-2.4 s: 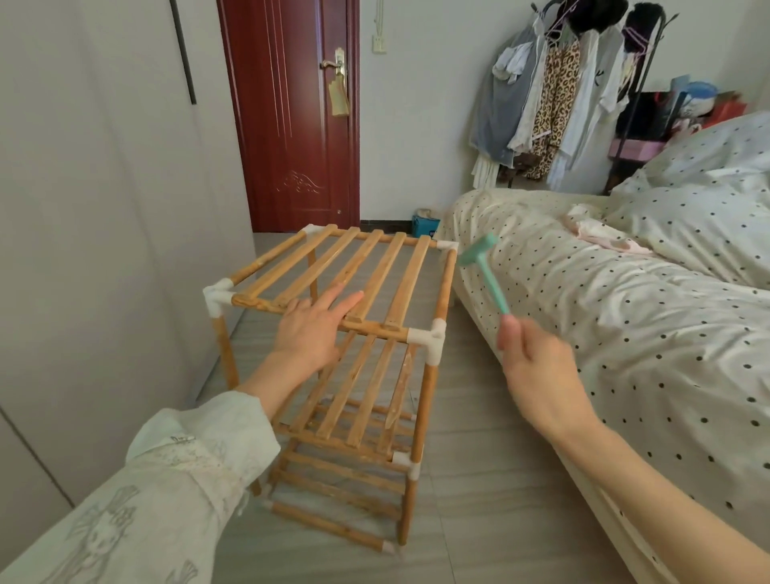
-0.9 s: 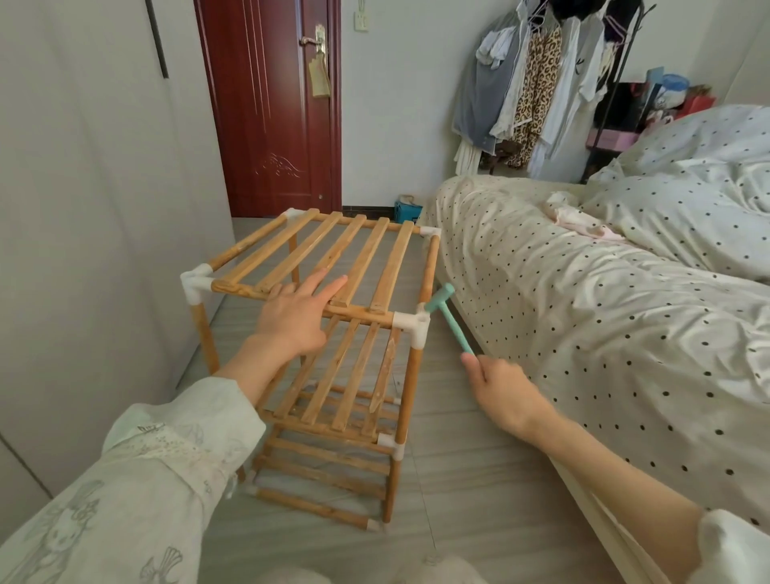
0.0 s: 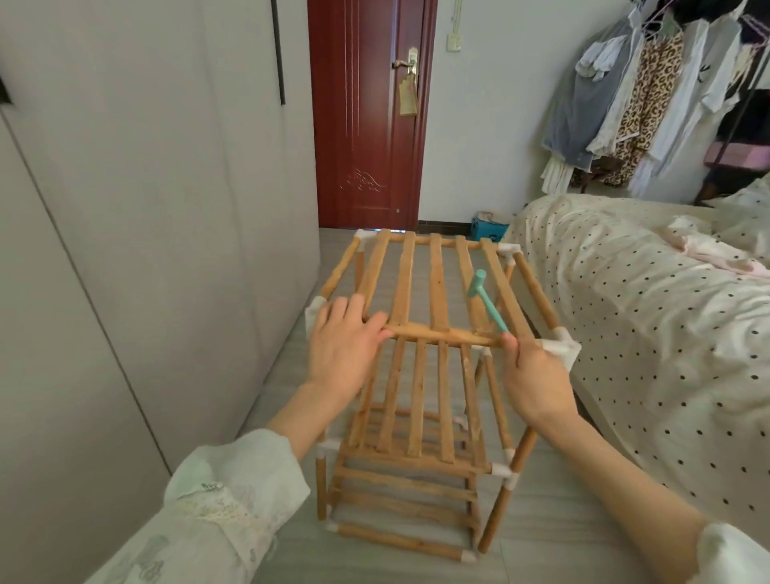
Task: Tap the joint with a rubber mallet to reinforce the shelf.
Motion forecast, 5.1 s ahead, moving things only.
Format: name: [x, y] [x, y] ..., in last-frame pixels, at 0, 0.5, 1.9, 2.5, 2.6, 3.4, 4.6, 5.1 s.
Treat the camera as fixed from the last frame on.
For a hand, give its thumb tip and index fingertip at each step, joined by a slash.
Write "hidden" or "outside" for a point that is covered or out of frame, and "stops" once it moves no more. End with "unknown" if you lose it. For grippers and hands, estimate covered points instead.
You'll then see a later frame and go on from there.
small teal mallet: [488, 303] [443, 322] [622, 333] [634, 331] [723, 283] [449, 328] outside outside
wooden slatted shelf: [419, 379] [426, 390] stops
left hand: [389, 336]/[377, 328] [315, 345]/[354, 300] [431, 344]/[424, 347] [424, 357]/[427, 352] [424, 354]/[427, 350] [406, 309]/[418, 294] outside [302, 555]/[305, 544]
right hand: [507, 328]/[503, 350] [476, 344]/[473, 379] [643, 361]/[632, 392] [653, 352]/[637, 380] [689, 332]/[664, 356] [481, 371]/[477, 388] [288, 546]/[294, 557] [399, 530]/[413, 542]

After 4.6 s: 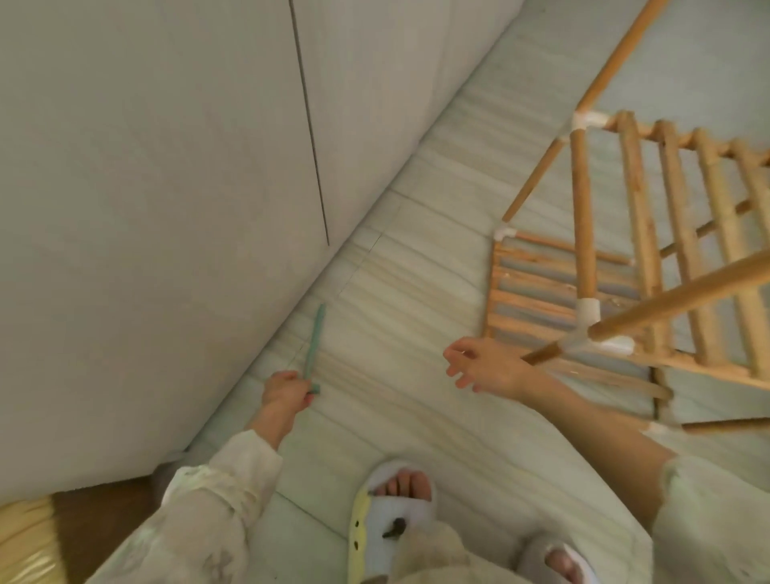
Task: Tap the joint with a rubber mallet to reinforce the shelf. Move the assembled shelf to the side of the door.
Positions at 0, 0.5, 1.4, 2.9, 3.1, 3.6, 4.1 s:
wooden slatted shelf: [662, 247] [662, 247] [658, 234] [669, 251] [682, 260] [717, 216] outside
left hand: [312, 392]/[302, 381] [463, 368]/[463, 354] [539, 315]/[533, 328] [626, 217]/[584, 211] [615, 241]/[590, 259] [626, 192]/[626, 196] outside
right hand: [445, 348]/[443, 356] [643, 429]/[639, 441] outside outside outside outside outside

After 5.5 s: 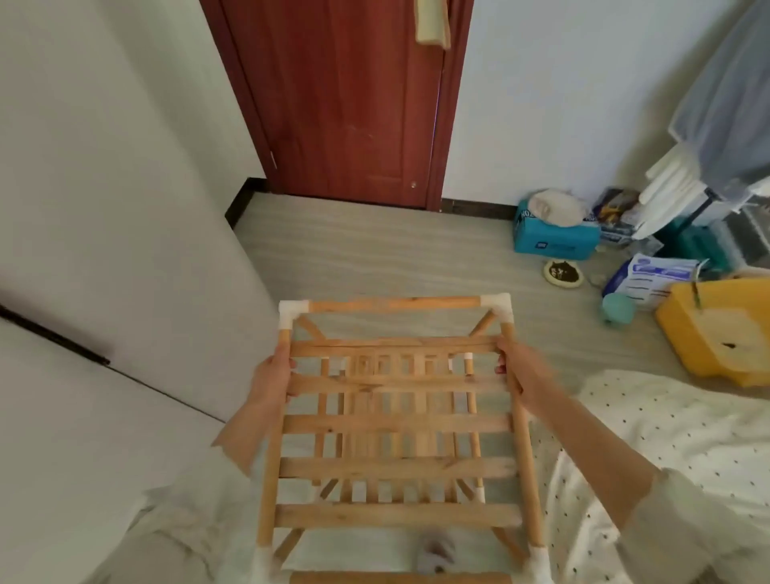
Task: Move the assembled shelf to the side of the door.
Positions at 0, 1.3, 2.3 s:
wooden slatted shelf: [397, 427] [285, 74] [242, 123]
left hand: [283, 334]/[298, 363] [211, 73]/[225, 78] [196, 142]/[208, 144]
right hand: [493, 339]/[492, 353] [301, 23]/[302, 27] [231, 95]/[234, 103]

